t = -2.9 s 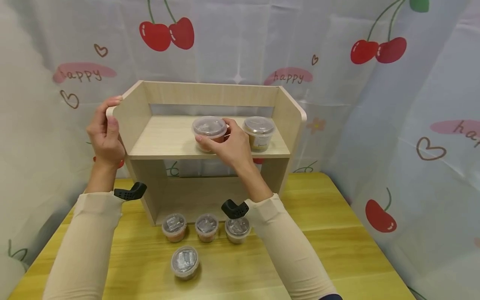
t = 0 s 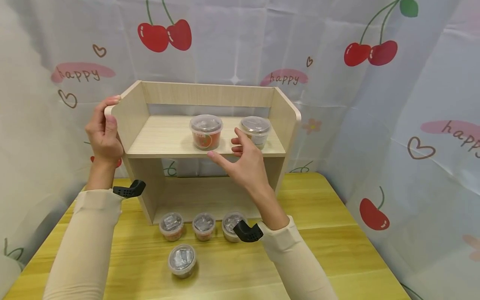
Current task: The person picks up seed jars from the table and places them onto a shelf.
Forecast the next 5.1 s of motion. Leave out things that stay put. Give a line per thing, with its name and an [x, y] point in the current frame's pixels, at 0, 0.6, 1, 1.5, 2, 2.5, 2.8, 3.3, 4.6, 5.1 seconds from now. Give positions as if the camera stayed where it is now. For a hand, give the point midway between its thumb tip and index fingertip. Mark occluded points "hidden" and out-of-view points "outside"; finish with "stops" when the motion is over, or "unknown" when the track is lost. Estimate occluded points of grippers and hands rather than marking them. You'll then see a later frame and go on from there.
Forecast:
right hand: [225, 141] [232, 151] [238, 160] [242, 169] [245, 178] [247, 188] [248, 193] [250, 200] [246, 216] [242, 221]

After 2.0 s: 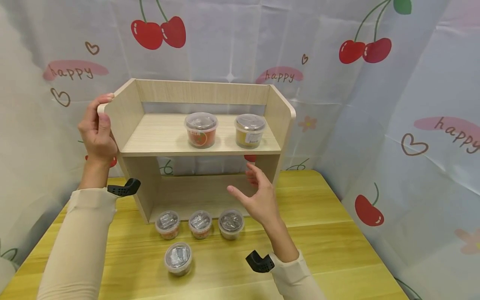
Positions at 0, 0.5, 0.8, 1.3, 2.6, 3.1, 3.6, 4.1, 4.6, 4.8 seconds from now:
right hand: [240, 176] [243, 185] [244, 191] [245, 198] [242, 214] [238, 219] [235, 221] stops

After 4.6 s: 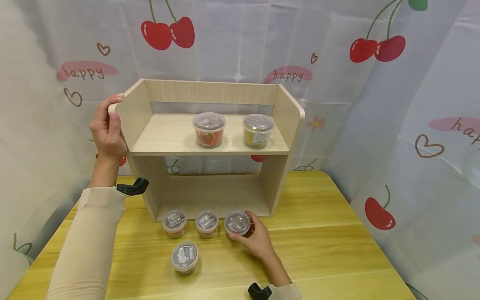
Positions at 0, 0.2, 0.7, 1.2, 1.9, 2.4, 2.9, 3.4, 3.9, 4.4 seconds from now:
clear lidded seed jar with yellow label: [238, 224] [238, 224] [235, 222] [231, 220] [227, 215] [224, 211] [219, 205] [214, 198] [208, 190] [205, 179]
right hand: [241, 223] [241, 222] [238, 220] [234, 217] [230, 213] [227, 208] [222, 202] [217, 195] [212, 186] [210, 176]

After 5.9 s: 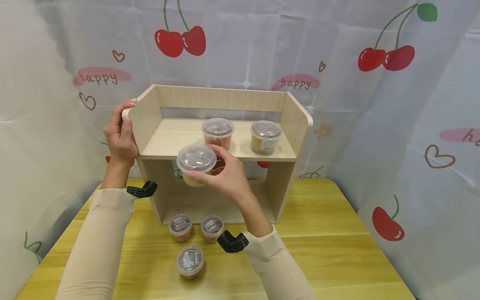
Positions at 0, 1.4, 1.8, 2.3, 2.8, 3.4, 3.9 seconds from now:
clear lidded seed jar with yellow label: [197, 164] [180, 149] [175, 146] [170, 144] [170, 139] [170, 136] [169, 135]
right hand: [201, 160] [184, 145] [178, 143] [173, 138] [174, 134] [175, 129] [174, 129]

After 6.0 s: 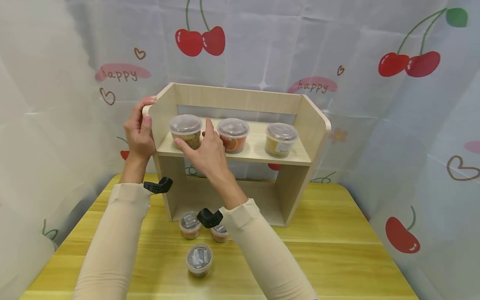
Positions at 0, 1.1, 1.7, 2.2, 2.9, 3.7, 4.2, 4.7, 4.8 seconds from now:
right hand: [194, 129] [203, 147] [214, 159] [225, 170] [233, 184] [238, 193] [237, 198] [234, 204] [233, 205]

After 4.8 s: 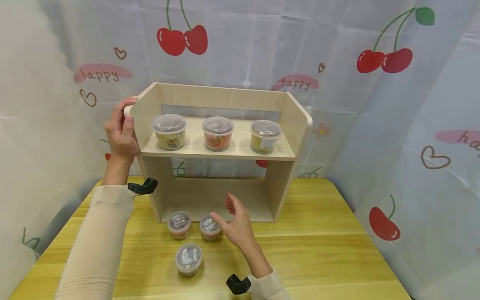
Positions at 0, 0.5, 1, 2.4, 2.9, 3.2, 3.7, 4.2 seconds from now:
small clear lidded seed jar with reddish label: [211, 227] [211, 227] [211, 227] [211, 226] [211, 226] [211, 226] [214, 223] [221, 219]
right hand: [221, 203] [219, 209] [219, 214] [212, 224] [212, 223] [212, 224] [215, 220] [222, 216]

